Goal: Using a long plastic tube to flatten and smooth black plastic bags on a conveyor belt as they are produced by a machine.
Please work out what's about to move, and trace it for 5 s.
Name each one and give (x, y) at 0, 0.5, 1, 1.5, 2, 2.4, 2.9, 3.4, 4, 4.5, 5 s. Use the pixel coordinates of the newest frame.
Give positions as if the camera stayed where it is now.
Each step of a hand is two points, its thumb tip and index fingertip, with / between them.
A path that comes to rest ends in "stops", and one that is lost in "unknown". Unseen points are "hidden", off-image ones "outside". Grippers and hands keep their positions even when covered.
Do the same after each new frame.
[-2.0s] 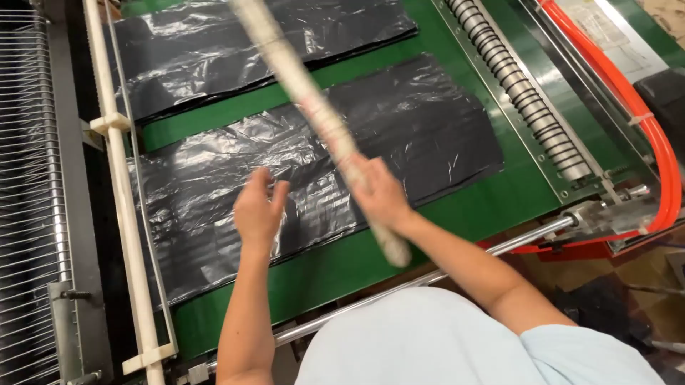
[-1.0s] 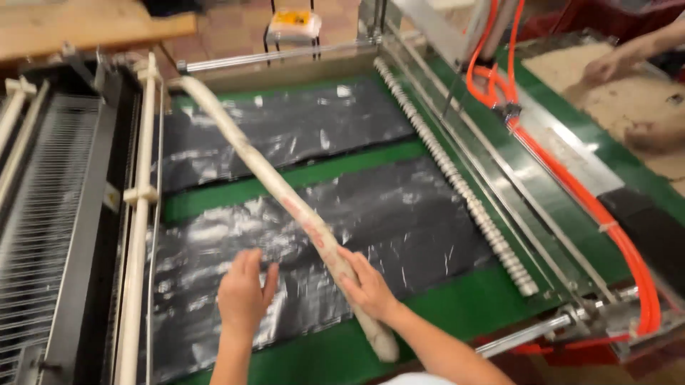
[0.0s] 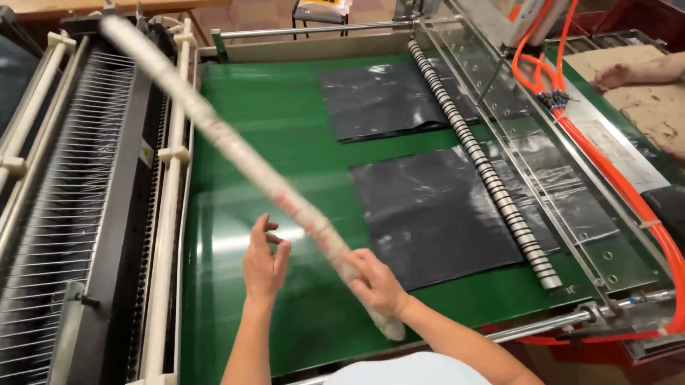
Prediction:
long whitish plastic-wrapped tube: (262, 180) (192, 199) (299, 173) (461, 169) (455, 177) (434, 170) (217, 215) (351, 192) (443, 180) (261, 178) (342, 182)
left hand: (287, 240)/(266, 218) (237, 255)/(213, 232) (302, 246)/(283, 232) (343, 280)/(345, 282) (338, 279)/(340, 281) (353, 284)/(344, 269) (218, 234)/(201, 220) (295, 251)/(290, 244) (332, 287)/(334, 276) (265, 230)/(262, 224) (287, 242)/(276, 228)
right hand: (355, 279)/(344, 256) (303, 310)/(289, 283) (339, 247)/(348, 236) (456, 226)/(464, 203) (454, 225)/(462, 203) (437, 229)/(444, 205) (298, 300)/(283, 265) (362, 233)/(362, 227) (433, 224)/(443, 203) (321, 280)/(317, 249) (366, 247)/(374, 234)

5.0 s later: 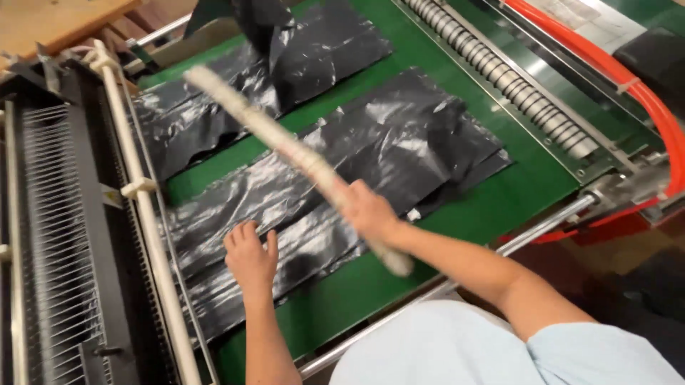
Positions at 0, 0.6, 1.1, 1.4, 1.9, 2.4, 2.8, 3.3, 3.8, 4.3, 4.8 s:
long whitish plastic-wrapped tube: (300, 158) (375, 116) (176, 257) (182, 219) (390, 115) (331, 136) (160, 262) (283, 152) (383, 117) (260, 162) (188, 196)
left hand: (271, 235)/(254, 227) (325, 263)/(311, 246) (170, 273)/(143, 264) (214, 250)/(184, 236) (308, 245)/(289, 230) (293, 236)/(276, 225) (165, 287)/(139, 269) (251, 231)/(237, 229) (332, 261)/(319, 240) (248, 231)/(228, 219) (233, 244)/(208, 233)
right hand: (346, 212)/(351, 197) (400, 173)/(398, 145) (298, 288)/(268, 270) (293, 268)/(278, 244) (416, 170)/(415, 141) (372, 197)/(364, 166) (286, 311)/(259, 282) (340, 210)/(330, 187) (409, 176)/(407, 152) (323, 227)/(309, 196) (297, 256)/(279, 232)

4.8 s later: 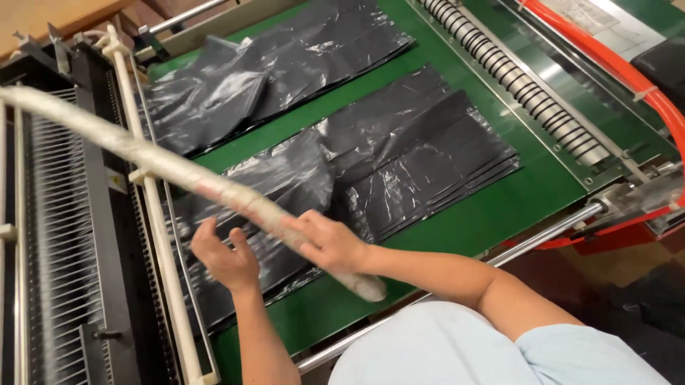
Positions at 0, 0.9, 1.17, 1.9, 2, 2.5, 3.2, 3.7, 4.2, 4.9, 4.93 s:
long whitish plastic-wrapped tube: (198, 182) (381, 120) (255, 141) (324, 142) (381, 143) (407, 111) (183, 272) (362, 125) (403, 109) (178, 238) (184, 235)
left hand: (239, 232)/(215, 220) (338, 258)/(333, 239) (262, 229)/(237, 213) (280, 228)/(262, 215) (300, 236)/(283, 222) (326, 252)/(311, 243) (151, 297)/(145, 280) (316, 239)/(299, 222) (332, 254)/(322, 245) (198, 262)/(156, 249) (205, 257)/(163, 243)
right hand: (302, 247)/(285, 222) (399, 172)/(399, 147) (333, 223)/(320, 195) (357, 194)/(342, 171) (396, 173)/(383, 154) (421, 161)/(422, 141) (290, 307)/(259, 290) (391, 177)/(393, 162) (424, 164)/(424, 145) (299, 278)/(271, 265) (299, 274)/(272, 260)

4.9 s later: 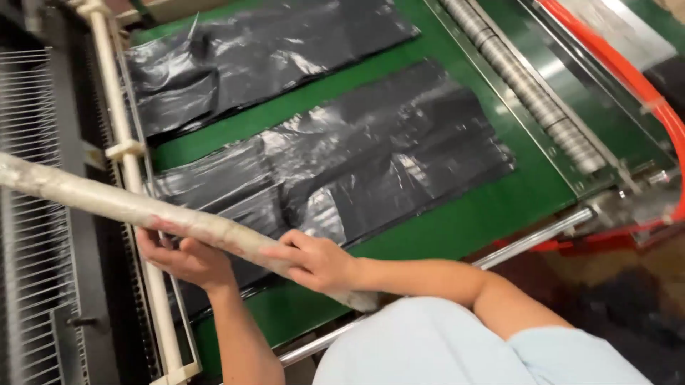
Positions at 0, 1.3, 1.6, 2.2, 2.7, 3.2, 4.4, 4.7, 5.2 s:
long whitish plastic-wrapped tube: (171, 219) (354, 117) (193, 182) (389, 88) (413, 101) (338, 77) (184, 174) (187, 174) (182, 171)
left hand: (193, 244)/(147, 226) (339, 245)/(338, 242) (242, 218)/(233, 214) (308, 232)/(284, 207) (322, 245)/(305, 220) (269, 211)/(233, 198) (265, 235)/(224, 213) stops
right hand: (292, 264)/(264, 249) (376, 178)/(373, 151) (298, 261)/(296, 233) (403, 161)/(402, 143) (417, 165)/(422, 138) (387, 184)/(388, 169) (333, 259)/(316, 244) stops

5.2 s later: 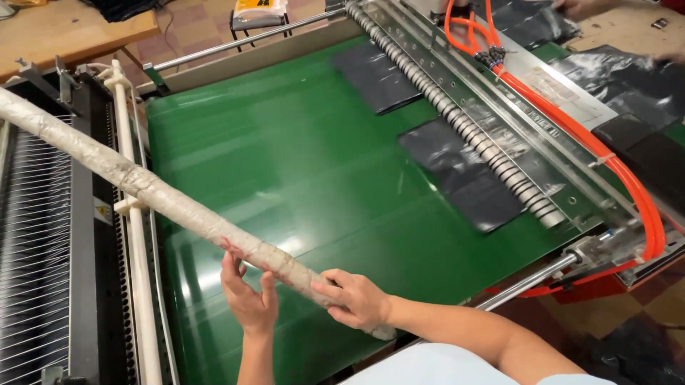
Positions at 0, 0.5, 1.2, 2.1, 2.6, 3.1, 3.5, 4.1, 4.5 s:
long whitish plastic-wrapped tube: (193, 216) (173, 229) (404, 149) (402, 157) (287, 187) (294, 170) (395, 153) (301, 178) (200, 245)
left hand: (267, 275)/(229, 255) (225, 278)/(193, 257) (324, 294)/(326, 282) (330, 292)/(335, 296) (332, 300)/(335, 294) (350, 308)/(340, 299) (324, 292)/(326, 288) (331, 312)/(326, 307) (359, 323)/(346, 317)
right hand: (331, 306)/(315, 286) (294, 310)/(270, 284) (418, 199)/(418, 177) (420, 200)/(421, 176) (338, 250)/(333, 220) (343, 230)/(349, 215) (404, 202)/(406, 181) (337, 241)/(331, 212) (296, 300)/(272, 274)

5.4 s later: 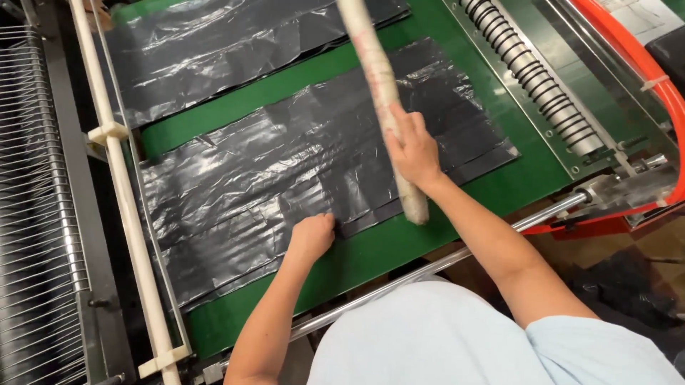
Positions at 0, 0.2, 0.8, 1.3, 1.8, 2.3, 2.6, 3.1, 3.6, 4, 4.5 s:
long whitish plastic-wrapped tube: (377, 75) (317, 89) (235, 133) (407, 87) (338, 87) (167, 161) (298, 109) (419, 85) (240, 120) (170, 170) (396, 82)
left hand: (330, 235)/(326, 229) (331, 234)/(325, 230) (224, 203)/(207, 208) (289, 220)/(265, 195) (282, 216)/(261, 201) (212, 200)/(206, 193) (249, 202)/(232, 186) (318, 225)/(304, 202) (230, 191)/(215, 184) (204, 209)/(177, 192) (299, 208)/(277, 190)
right hand: (389, 134)/(391, 106) (351, 161)/(347, 134) (303, 204)/(303, 182) (405, 140)/(410, 115) (354, 159)/(353, 127) (280, 244)/(262, 215) (337, 174)/(334, 146) (431, 139)/(434, 109) (317, 209)/(305, 178) (272, 243)/(250, 214) (407, 152)/(411, 120)

